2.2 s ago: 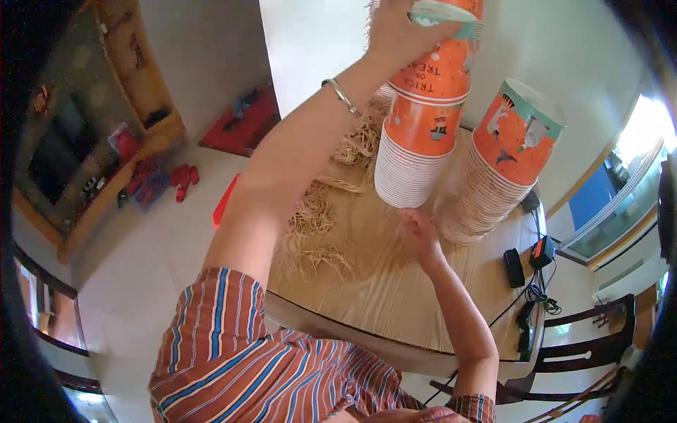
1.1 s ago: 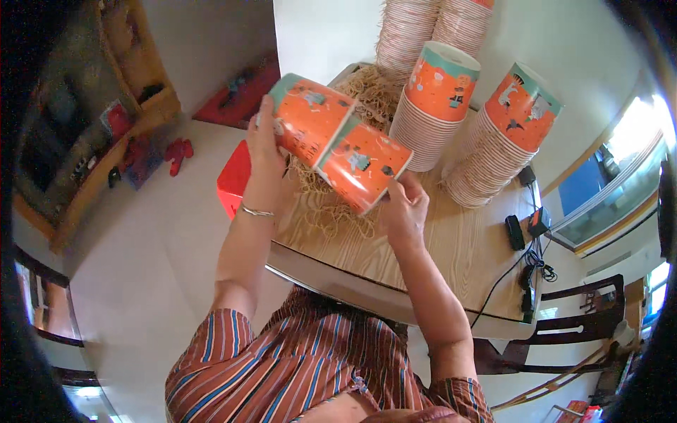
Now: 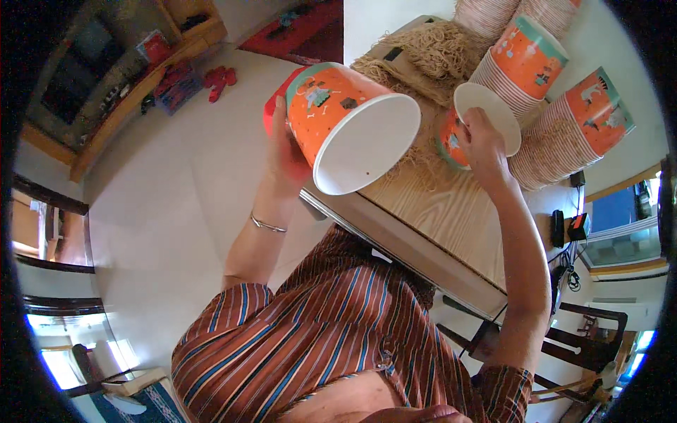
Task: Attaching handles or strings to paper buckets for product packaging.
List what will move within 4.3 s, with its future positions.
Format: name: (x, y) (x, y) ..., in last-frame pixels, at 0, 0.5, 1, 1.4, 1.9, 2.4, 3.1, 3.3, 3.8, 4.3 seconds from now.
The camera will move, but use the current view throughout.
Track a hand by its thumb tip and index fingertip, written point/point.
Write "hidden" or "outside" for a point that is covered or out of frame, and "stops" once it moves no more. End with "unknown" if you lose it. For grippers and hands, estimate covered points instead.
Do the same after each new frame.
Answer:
orange Halloween paper bucket: (349, 127) (412, 160) (510, 212) (505, 221) (490, 217) stops
piece of tan twine: hidden hidden hidden hidden hidden (399, 117) (457, 109) (459, 104) (519, 140) (492, 218)
left hand: (276, 98)/(326, 89) (347, 115)/(393, 116) (417, 181)/(421, 180) (365, 160)/(365, 151) (362, 152)/(360, 148) (412, 101)/(409, 102) (441, 106)/(451, 107) (434, 110)/(443, 112) (440, 104)/(448, 108) (500, 185)/(506, 178)
right hand: (462, 128)/(467, 118) (484, 176)/(485, 152) (548, 229)/(562, 198) (540, 240)/(552, 217) (511, 265)/(528, 241) (461, 177)/(464, 159) (488, 117)/(477, 119) (529, 122)/(522, 120) (587, 171)/(578, 167) (526, 202)/(525, 187)

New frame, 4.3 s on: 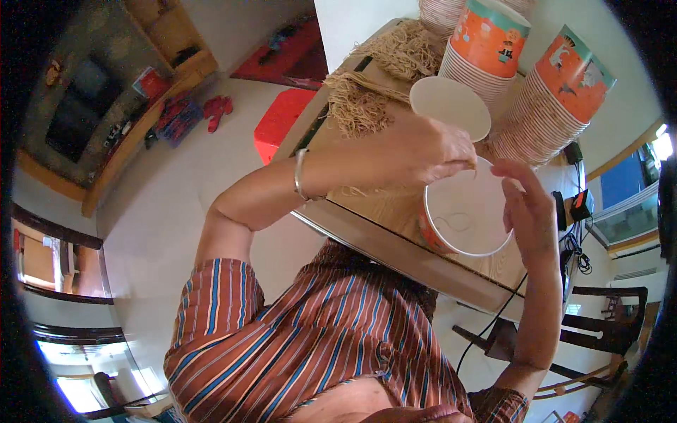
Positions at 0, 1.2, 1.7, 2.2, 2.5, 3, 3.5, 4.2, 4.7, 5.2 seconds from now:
piece of tan twine: (461, 211) (464, 217) (460, 223) (462, 216) (462, 216) (460, 212) (459, 213) (459, 218) (444, 228) (439, 229)
left hand: (463, 174)/(470, 166) (496, 185)/(495, 177) (480, 175)/(466, 193) (474, 185)/(464, 186) (474, 188)/(466, 190) (466, 190)/(458, 191) (456, 196)/(453, 192) (448, 201)/(453, 193) (420, 196)/(425, 189) (408, 214)/(415, 200)
right hand: (503, 188)/(500, 172) (482, 194)/(486, 189) (476, 192)/(482, 182) (478, 195)/(484, 190) (482, 197)/(484, 194) (476, 201)/(480, 197) (472, 194)/(470, 197) (467, 206)/(469, 205) (453, 218)/(452, 223) (442, 220)/(443, 225)

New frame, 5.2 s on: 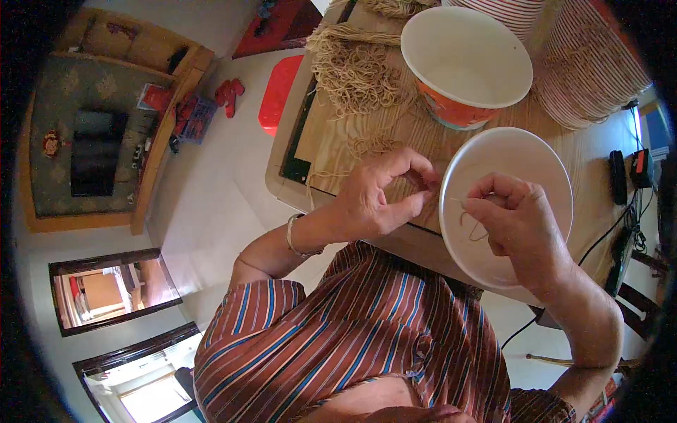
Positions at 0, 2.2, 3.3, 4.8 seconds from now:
piece of tan twine: (464, 215) (463, 206) (465, 169) (490, 197)
left hand: (424, 199)/(431, 179) (435, 190)/(437, 178) (473, 154)/(475, 140) (474, 199)/(483, 189)
right hand: (468, 204)/(471, 209) (460, 185)/(460, 190) (466, 187)/(468, 175) (489, 162)/(492, 181)

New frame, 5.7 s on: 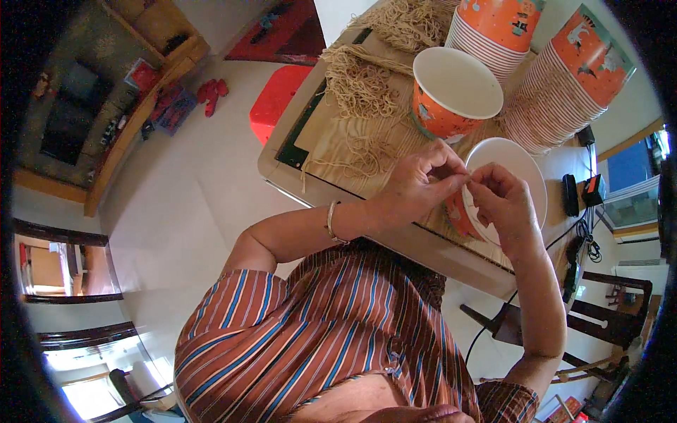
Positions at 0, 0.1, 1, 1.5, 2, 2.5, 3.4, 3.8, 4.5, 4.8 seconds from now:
left hand: (462, 182)/(459, 176) (463, 181)/(462, 173) (467, 190)/(469, 178) (467, 188)/(472, 180) (468, 187)/(470, 179) (467, 182)/(471, 177) (468, 188)/(470, 181) (470, 186)/(472, 186) (474, 188)/(476, 185) (475, 197)/(476, 187)
right hand: (472, 184)/(471, 188) (472, 185)/(473, 186) (483, 183)/(485, 183) (479, 189)/(481, 190) (481, 189)/(483, 186) (479, 190)/(480, 193) (481, 191)/(482, 194) (483, 190)/(485, 185) (485, 196)/(486, 192) (486, 191)/(490, 192)

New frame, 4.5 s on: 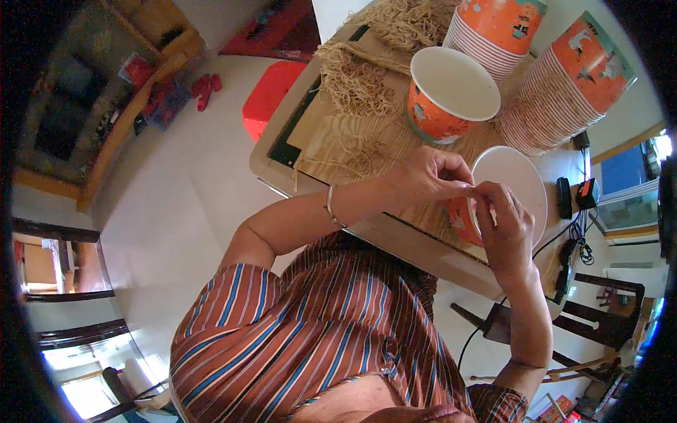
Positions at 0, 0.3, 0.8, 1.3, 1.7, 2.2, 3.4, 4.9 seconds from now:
piece of tan twine: (473, 194) (475, 197) (478, 201) (481, 198) (481, 200) (484, 203) stops
left hand: (468, 190)/(470, 187) (470, 198)/(471, 189) (470, 201)/(471, 195) (471, 199)/(474, 196) (473, 198)/(474, 191) (476, 207)/(473, 195) (478, 200)/(476, 195) (479, 203)/(480, 197)
right hand: (480, 199)/(481, 195) (480, 193)/(484, 194) (484, 188)/(482, 193) (485, 198)/(488, 191) (487, 196)/(487, 196) (490, 191)/(486, 202) (489, 200)/(488, 202) (493, 197)/(490, 202)

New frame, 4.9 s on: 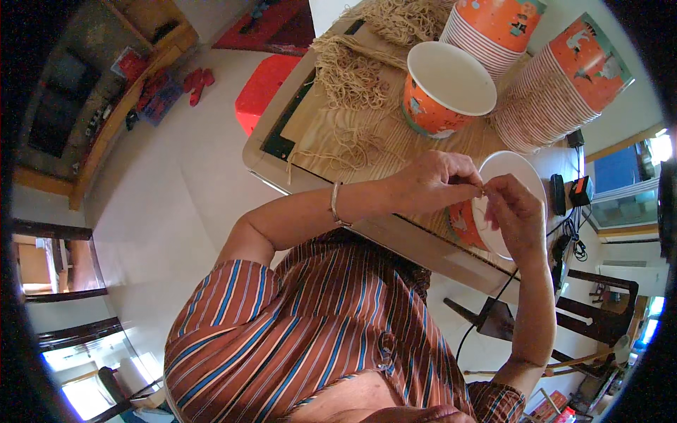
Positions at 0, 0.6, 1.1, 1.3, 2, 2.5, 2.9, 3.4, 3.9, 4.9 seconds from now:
orange Halloween paper bucket: (497, 204) (497, 204) (497, 204) (497, 204) (497, 204) (506, 215) (515, 212) (512, 209) (513, 198) (507, 214)
piece of tan twine: (482, 197) (483, 199) (483, 196) (482, 195) (488, 200) (494, 208) (504, 216) (508, 221) (516, 219) (521, 224)
left hand: (474, 196)/(476, 191) (474, 196)/(476, 191) (470, 195)/(472, 192) (468, 196)/(469, 194) (479, 202)/(483, 195) (479, 210)/(481, 203) (483, 222)/(482, 216) (483, 234)/(489, 232) (484, 247)/(494, 242) (522, 185)/(521, 185)
right hand: (489, 191)/(485, 196) (494, 192)/(494, 195) (501, 193)/(499, 194) (501, 197)/(500, 198) (497, 198)/(499, 196) (524, 186)/(518, 179) (535, 182)/(532, 179) (531, 185)/(529, 184) (531, 179)/(535, 178) (600, 220)/(584, 236)

